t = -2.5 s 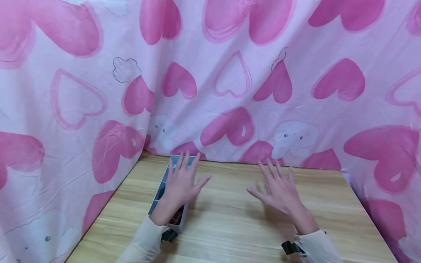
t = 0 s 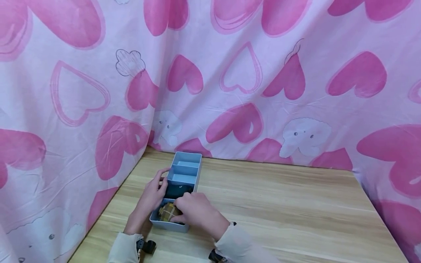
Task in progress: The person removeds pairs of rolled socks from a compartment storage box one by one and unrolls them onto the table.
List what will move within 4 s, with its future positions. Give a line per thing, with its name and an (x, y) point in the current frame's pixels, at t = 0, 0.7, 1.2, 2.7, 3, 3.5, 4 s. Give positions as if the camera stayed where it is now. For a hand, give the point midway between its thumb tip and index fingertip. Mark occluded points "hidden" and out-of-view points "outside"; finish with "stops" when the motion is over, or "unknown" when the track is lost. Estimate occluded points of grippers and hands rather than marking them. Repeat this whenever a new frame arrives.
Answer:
yellow-brown plaid sock: (168, 212) (169, 214) (169, 213) (220, 209) (225, 215) (226, 217) (228, 218)
yellow-brown plaid sock: (168, 212) (169, 214) (169, 213) (220, 209) (225, 215) (226, 217) (228, 218)
left hand: (168, 174) (168, 174) (168, 174) (168, 174) (168, 175) (176, 177) (226, 221)
right hand: (174, 220) (175, 220) (175, 217) (226, 212) (232, 216) stops

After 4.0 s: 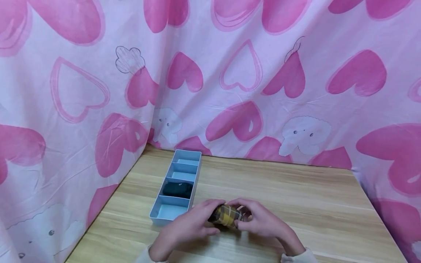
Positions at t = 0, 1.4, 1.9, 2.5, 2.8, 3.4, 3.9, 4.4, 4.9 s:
yellow-brown plaid sock: (227, 216) (222, 208) (222, 204) (220, 199) (220, 198) stops
yellow-brown plaid sock: (227, 216) (222, 208) (222, 204) (220, 199) (219, 198) (219, 198) (219, 198) stops
left hand: (225, 219) (230, 232) (229, 233) stops
right hand: (232, 217) (227, 208) (226, 201) (223, 194) (222, 192) (223, 187) (223, 183) (225, 175) (225, 173)

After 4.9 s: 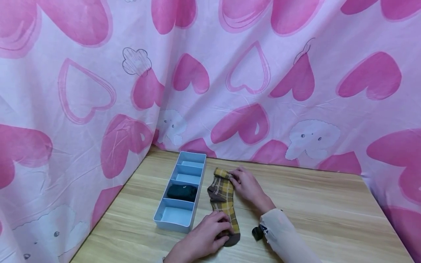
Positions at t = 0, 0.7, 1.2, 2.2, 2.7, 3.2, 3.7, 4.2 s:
yellow-brown plaid sock: (224, 199) (223, 198) (224, 198) (226, 201) (227, 201) (233, 199) (241, 200) (241, 200)
yellow-brown plaid sock: (223, 199) (220, 200) (219, 199) (221, 196) (216, 192) stops
left hand: (233, 240) (234, 241) (234, 242) (225, 202) (223, 199) (218, 203) stops
right hand: (230, 176) (231, 172) (233, 174) (227, 189) (231, 185) (238, 191) (243, 191) (245, 189)

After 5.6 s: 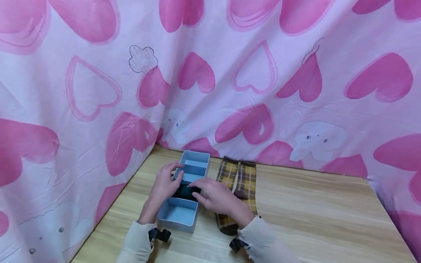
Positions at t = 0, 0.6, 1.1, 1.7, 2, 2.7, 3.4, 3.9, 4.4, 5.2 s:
dark green sock: (185, 191) (185, 190) (184, 191) (183, 190) (182, 191) (193, 184) (233, 193) (263, 205) (274, 211) (273, 213)
dark green sock: (185, 191) (185, 190) (184, 191) (183, 190) (182, 191) (193, 184) (233, 193) (263, 205) (274, 211) (273, 213)
left hand: (183, 170) (182, 173) (182, 173) (182, 173) (182, 172) (182, 172) (182, 173) (181, 170) (180, 169) (214, 177)
right hand: (190, 192) (188, 194) (190, 197) (188, 193) (188, 192) (200, 186) (242, 192) (271, 200) (283, 203) (280, 209)

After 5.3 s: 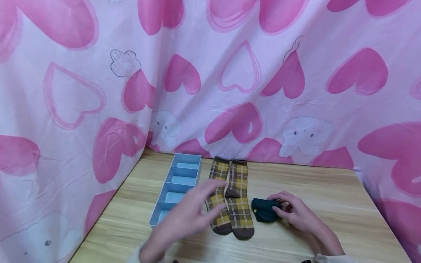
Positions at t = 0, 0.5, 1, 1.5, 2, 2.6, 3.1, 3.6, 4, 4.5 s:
left hand: (227, 194) (271, 227) (274, 233) (274, 236) stops
right hand: (272, 206) (271, 207) (272, 206) (272, 203) (274, 201) (273, 194) (272, 189) (271, 184) (270, 183) (269, 180)

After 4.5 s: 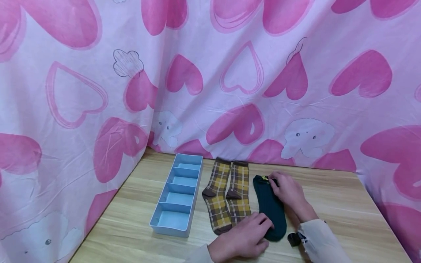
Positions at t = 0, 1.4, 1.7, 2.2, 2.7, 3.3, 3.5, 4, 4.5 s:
dark green sock: (271, 206) (270, 205) (270, 205) (271, 205) (276, 204) (285, 204) (288, 205) (294, 204) (291, 203)
dark green sock: (271, 206) (269, 205) (268, 205) (265, 205) (263, 202) (269, 204) stops
left hand: (274, 240) (265, 214) (263, 210) (260, 210) (264, 214) (270, 219) stops
right hand: (271, 181) (276, 189) (277, 195) (279, 196) (285, 196) (291, 201) (293, 200) stops

